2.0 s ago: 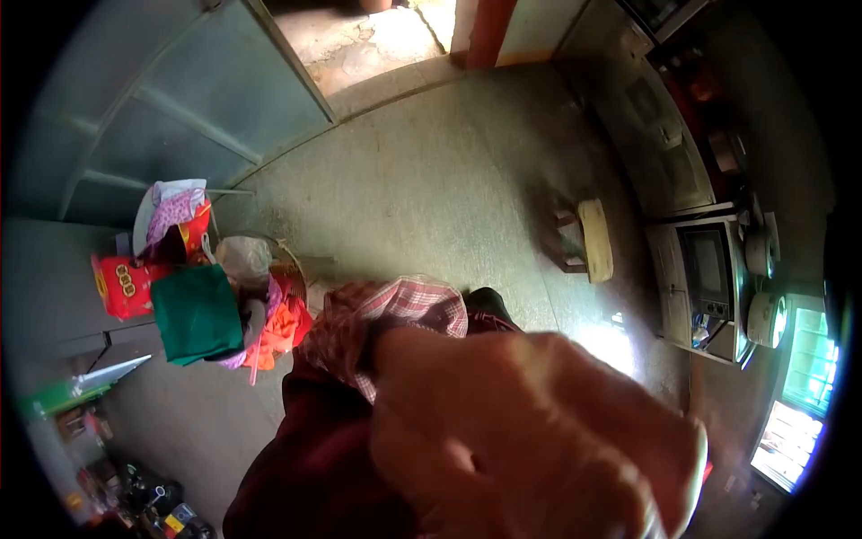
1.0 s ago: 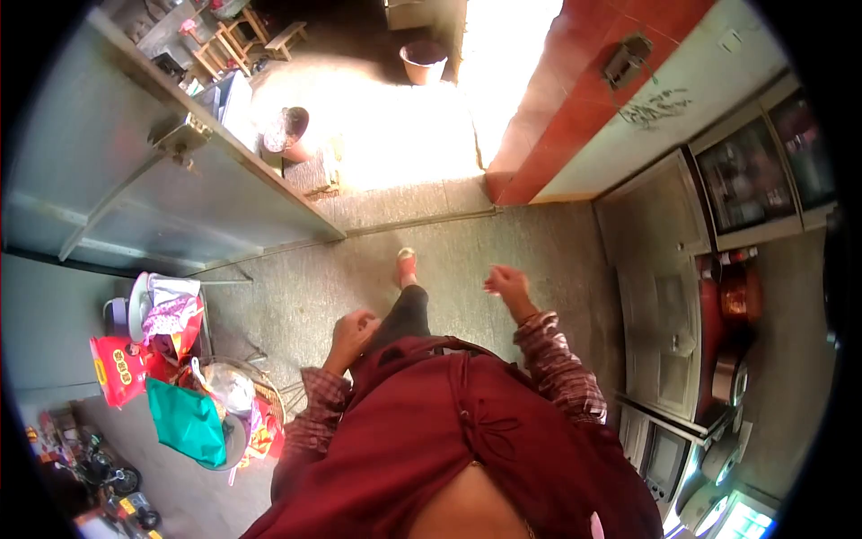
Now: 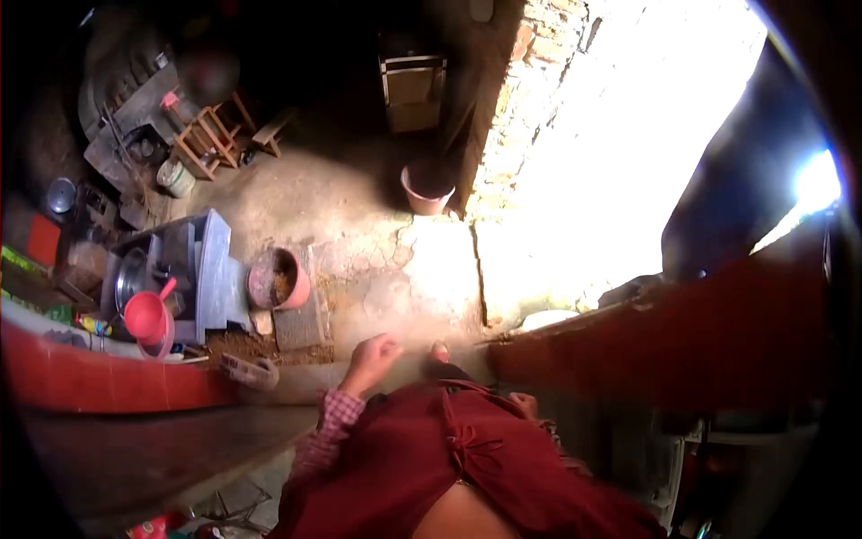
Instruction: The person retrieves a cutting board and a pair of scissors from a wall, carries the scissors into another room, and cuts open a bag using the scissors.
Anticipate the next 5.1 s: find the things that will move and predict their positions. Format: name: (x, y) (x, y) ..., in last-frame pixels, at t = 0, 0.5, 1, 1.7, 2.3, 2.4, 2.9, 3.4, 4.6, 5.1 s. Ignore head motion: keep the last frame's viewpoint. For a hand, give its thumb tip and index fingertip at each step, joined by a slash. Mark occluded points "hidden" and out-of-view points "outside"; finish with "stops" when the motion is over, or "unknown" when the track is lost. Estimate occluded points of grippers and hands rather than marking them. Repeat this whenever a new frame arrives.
white cutting board with dark trim: hidden hidden hidden outside outside outside outside outside (430, 38) (433, 43)
left hand: (400, 353)/(395, 348) (377, 298)/(372, 299) (317, 213)/(314, 215) (356, 95)/(355, 96) (390, 62)/(393, 63) (406, 47)/(411, 47) outside outside outside outside
right hand: (512, 394)/(508, 400) (490, 292)/(489, 303) (441, 257)/(443, 262) (433, 109)/(439, 113) outside outside outside outside (426, 31)/(427, 34) (427, 35)/(431, 40)

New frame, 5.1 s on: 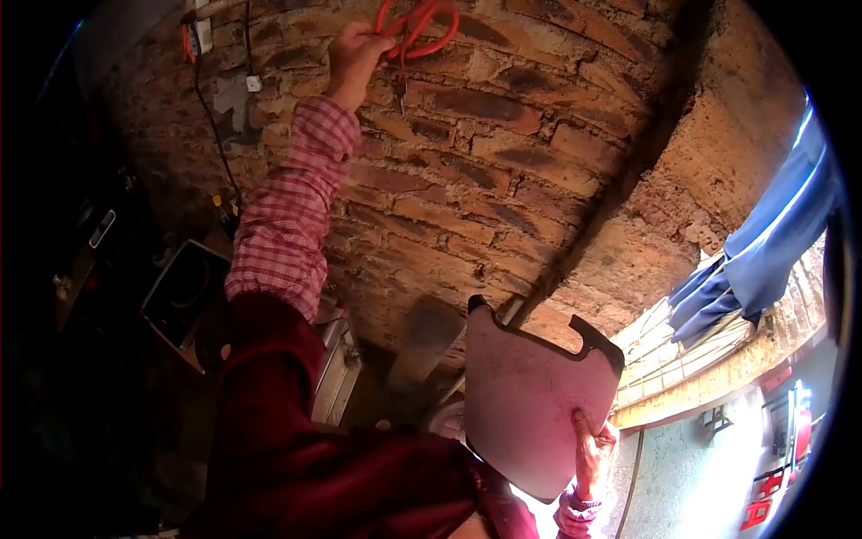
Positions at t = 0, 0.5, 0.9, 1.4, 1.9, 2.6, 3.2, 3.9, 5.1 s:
white cutting board with dark trim: (539, 398) (535, 401) (529, 397) (486, 244) (400, 112) (412, 125) (427, 168) stops
red-handled scissors: (403, 35) (406, 46) (389, 157) (308, 294) (262, 325) (299, 315) (373, 302) (540, 469) outside
left hand: (392, 39)/(384, 39) (396, 55)/(386, 50) (381, 164)/(373, 158) (301, 299)/(294, 294) (260, 333)/(251, 327) (296, 324)/(288, 315) (368, 309)/(363, 295) (543, 456)/(555, 454) outside
right hand: (576, 416)/(575, 409) (574, 416)/(573, 407) (570, 406)/(568, 403) (560, 266)/(560, 253) (462, 87)/(454, 48) (462, 74)/(459, 74) (494, 301)/(487, 296) (538, 477)/(524, 466) outside/(579, 537)

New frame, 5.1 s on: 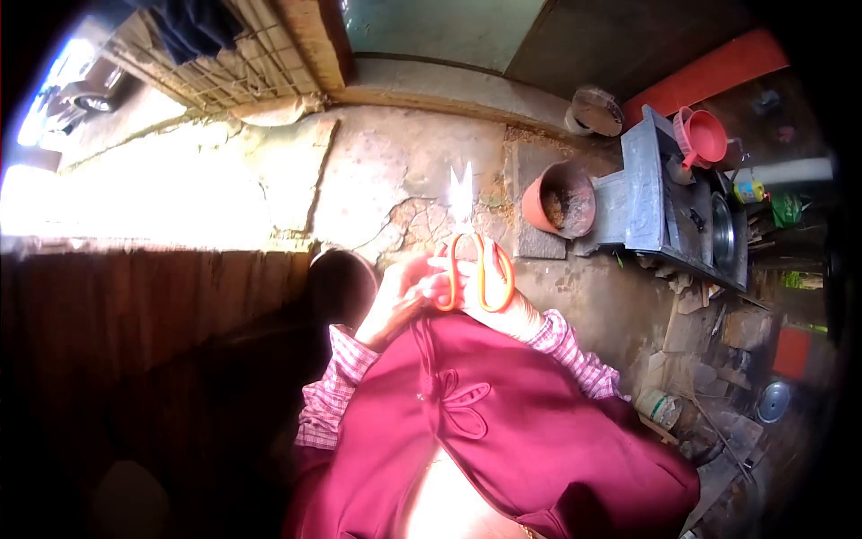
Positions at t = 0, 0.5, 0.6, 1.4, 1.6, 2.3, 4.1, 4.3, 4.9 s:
red-handled scissors: (469, 248) (511, 137) (510, 116) (530, 2) outside outside outside outside outside
left hand: (434, 281)/(440, 257) (488, 162)/(488, 151) (487, 138)/(489, 131) outside/(482, 3) outside outside outside outside outside
right hand: (489, 242)/(432, 260) (504, 144)/(479, 154) (502, 122)/(480, 129) (528, 1)/(511, 3) outside outside outside outside outside

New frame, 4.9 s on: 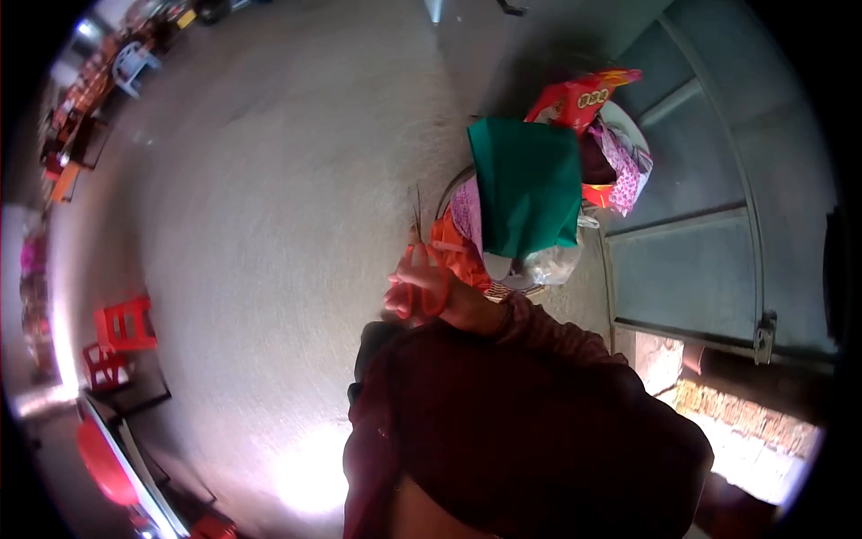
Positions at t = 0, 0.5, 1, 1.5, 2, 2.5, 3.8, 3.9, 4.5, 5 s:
red-handled scissors: (418, 259) (393, 125) (476, 93) (512, 90) (510, 64) (535, 59) (535, 80) (533, 82) stops
red gift bag with yellow handle: (582, 101) (582, 101) (582, 101) (582, 101) (582, 101) (582, 101) (597, 88) stops
left hand: (348, 401)/(349, 405) (259, 266)/(259, 273) (364, 89)/(363, 92) (480, 49)/(480, 56) (533, 46)/(529, 54) (583, 44)/(579, 48) (570, 68)/(561, 70) (569, 69)/(560, 70) (564, 69)/(556, 71) (561, 69)/(553, 72)
right hand: (411, 283)/(396, 287) (375, 129)/(364, 134) (454, 94)/(450, 94) (496, 83)/(489, 83) (502, 53)/(496, 60) (524, 44)/(521, 58) (525, 66)/(519, 76) (523, 69)/(516, 76) (523, 72)/(517, 80) (527, 75)/(522, 85)

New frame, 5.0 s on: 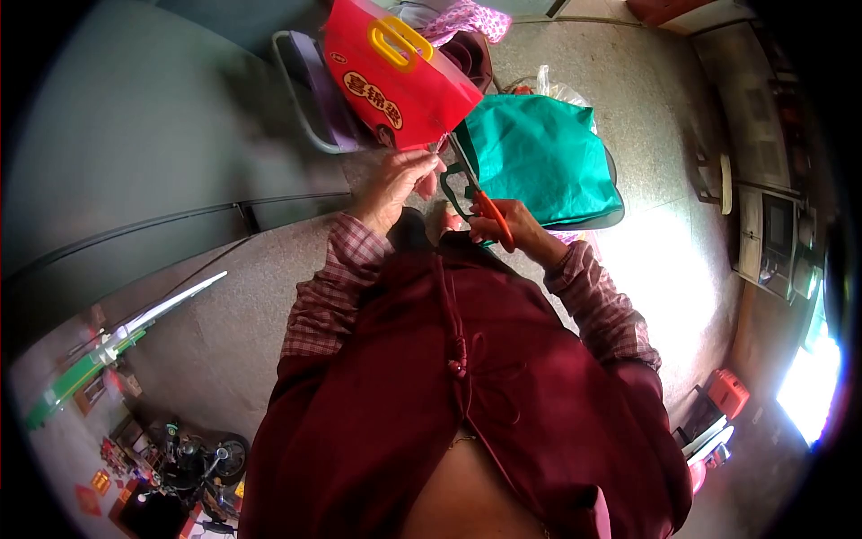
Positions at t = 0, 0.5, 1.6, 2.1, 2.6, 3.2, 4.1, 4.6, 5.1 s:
red-handled scissors: (481, 198) (480, 197) (528, 130) (489, 204) (482, 207) (483, 200) (491, 180) (490, 182) (501, 194)
left hand: (434, 157)/(443, 171) (440, 161)/(447, 177) (442, 170)/(446, 183) (421, 164)/(432, 164) (425, 164)/(436, 167) (427, 166)/(438, 168) (423, 167)/(431, 169) (431, 175)/(438, 178) (392, 191)/(401, 187)
right hand: (474, 220)/(472, 217) (474, 215)/(471, 210) (519, 160)/(515, 163) (486, 229)/(482, 232) (477, 228)/(476, 234) (476, 222)/(475, 228) (503, 219)/(488, 205) (502, 219)/(487, 203) (491, 216)/(483, 212)

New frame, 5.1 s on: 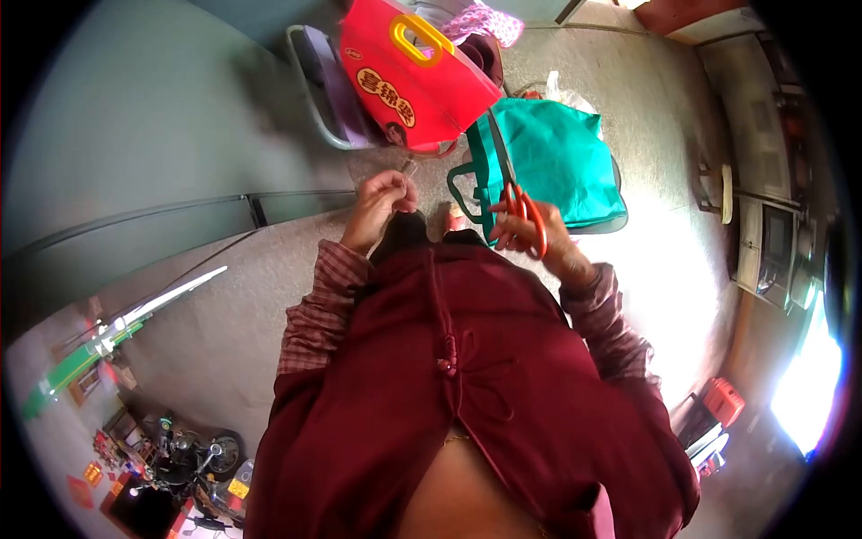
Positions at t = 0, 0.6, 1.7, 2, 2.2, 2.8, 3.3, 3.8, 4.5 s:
red-handled scissors: (515, 194) (535, 218) (406, 137) (378, 84) (373, 76) (361, 45) (359, 36) stops
red gift bag with yellow handle: (414, 77) (413, 73) (411, 66) (407, 64) (406, 62) (407, 61) (398, 53) (386, 45) (384, 49)
left hand: (405, 187)/(414, 184) (446, 134)/(454, 133) (338, 24)/(342, 29) (336, 23)/(341, 27) (340, 22)/(344, 27) (335, 24)/(339, 27) stops
right hand: (505, 215)/(496, 211) (518, 233)/(511, 230) (390, 161)/(392, 158) (360, 99)/(367, 110) (361, 83)/(366, 107) (365, 26)/(359, 70) (363, 18)/(358, 65) (360, 20)/(355, 65) (352, 15)/(356, 62)

